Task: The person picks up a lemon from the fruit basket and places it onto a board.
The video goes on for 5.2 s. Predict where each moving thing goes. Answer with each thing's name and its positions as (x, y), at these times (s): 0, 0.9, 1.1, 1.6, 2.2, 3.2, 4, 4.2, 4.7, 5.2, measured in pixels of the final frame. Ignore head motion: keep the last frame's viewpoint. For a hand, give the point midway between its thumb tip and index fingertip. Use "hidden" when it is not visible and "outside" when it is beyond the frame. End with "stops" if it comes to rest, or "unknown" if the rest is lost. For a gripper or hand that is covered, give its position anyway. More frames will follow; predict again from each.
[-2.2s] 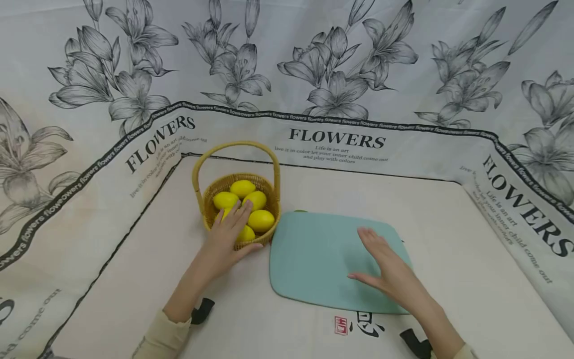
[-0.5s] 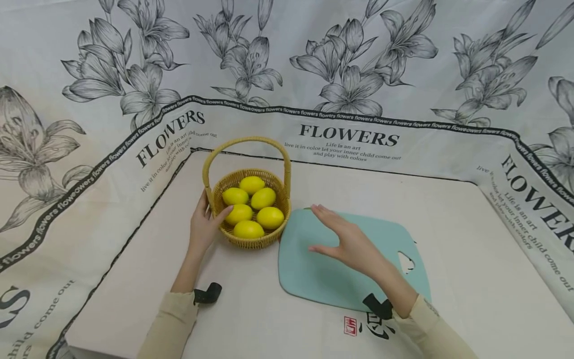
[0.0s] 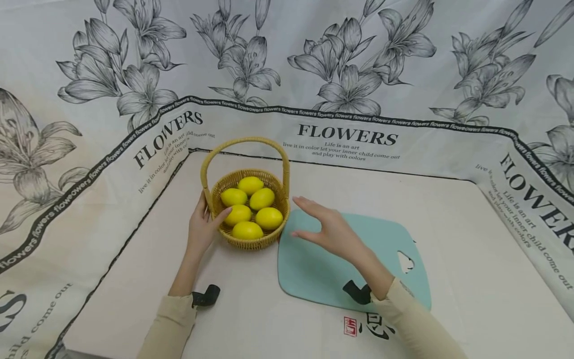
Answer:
right hand: (302, 216) (280, 209) (277, 209) (272, 216) (272, 217) (272, 215) (272, 213) (272, 212) (276, 212) (281, 212)

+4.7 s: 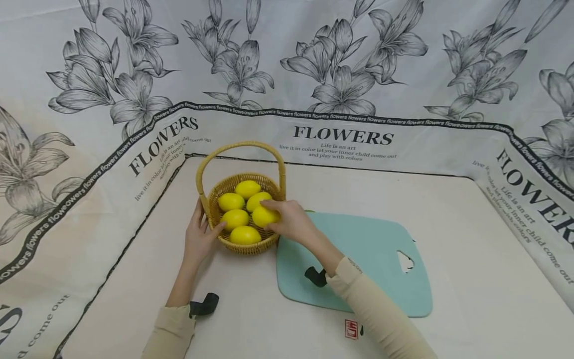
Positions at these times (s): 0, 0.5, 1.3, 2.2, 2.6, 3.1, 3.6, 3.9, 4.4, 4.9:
yellow lemon: (265, 216) (271, 217) (288, 217) (305, 216) (308, 218) (309, 220) (310, 221) stops
right hand: (272, 215) (277, 215) (293, 215) (310, 214) (313, 215) (314, 218) stops

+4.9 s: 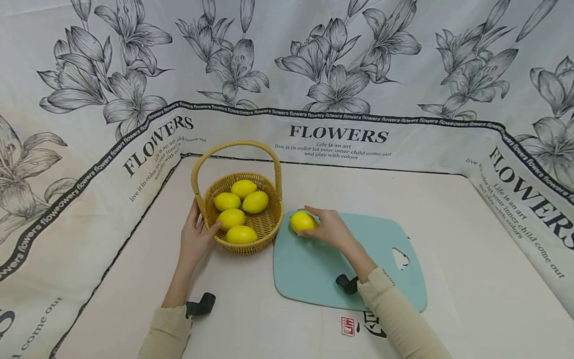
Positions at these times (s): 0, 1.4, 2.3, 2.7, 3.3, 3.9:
right hand: (310, 219) (296, 208) (276, 211) (269, 215) (258, 221) (250, 227)

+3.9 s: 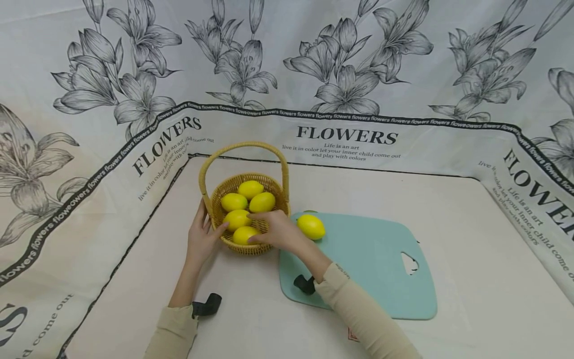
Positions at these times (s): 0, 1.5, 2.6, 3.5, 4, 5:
yellow lemon: (247, 236) (246, 237) (248, 235) (252, 231) (257, 226) (272, 220)
right hand: (257, 228) (254, 235) (256, 233) (260, 227) (264, 222) (281, 218)

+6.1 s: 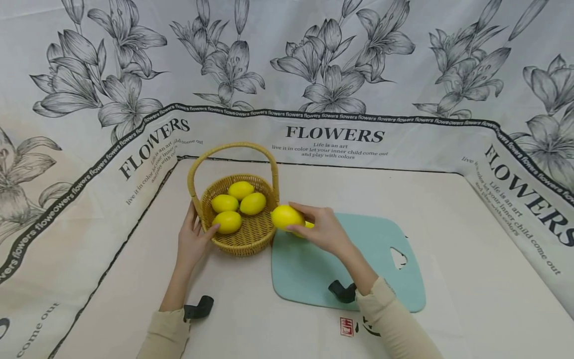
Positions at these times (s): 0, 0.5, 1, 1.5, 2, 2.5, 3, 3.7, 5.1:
yellow lemon: (288, 218) (301, 219) (314, 218) (324, 219) (332, 222) (337, 229) (334, 233) stops
right hand: (296, 215) (309, 217) (323, 215) (334, 216) (342, 220) (346, 225) (343, 228) (344, 227) (328, 216)

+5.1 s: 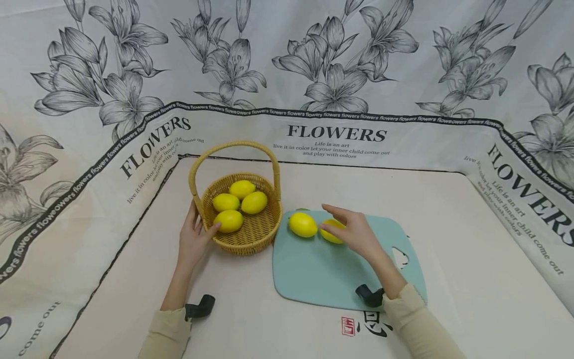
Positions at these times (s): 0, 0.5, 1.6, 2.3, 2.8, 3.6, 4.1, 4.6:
right hand: (329, 215) (317, 214) (286, 210) (266, 211) (255, 211) (243, 215) (236, 216) (233, 217)

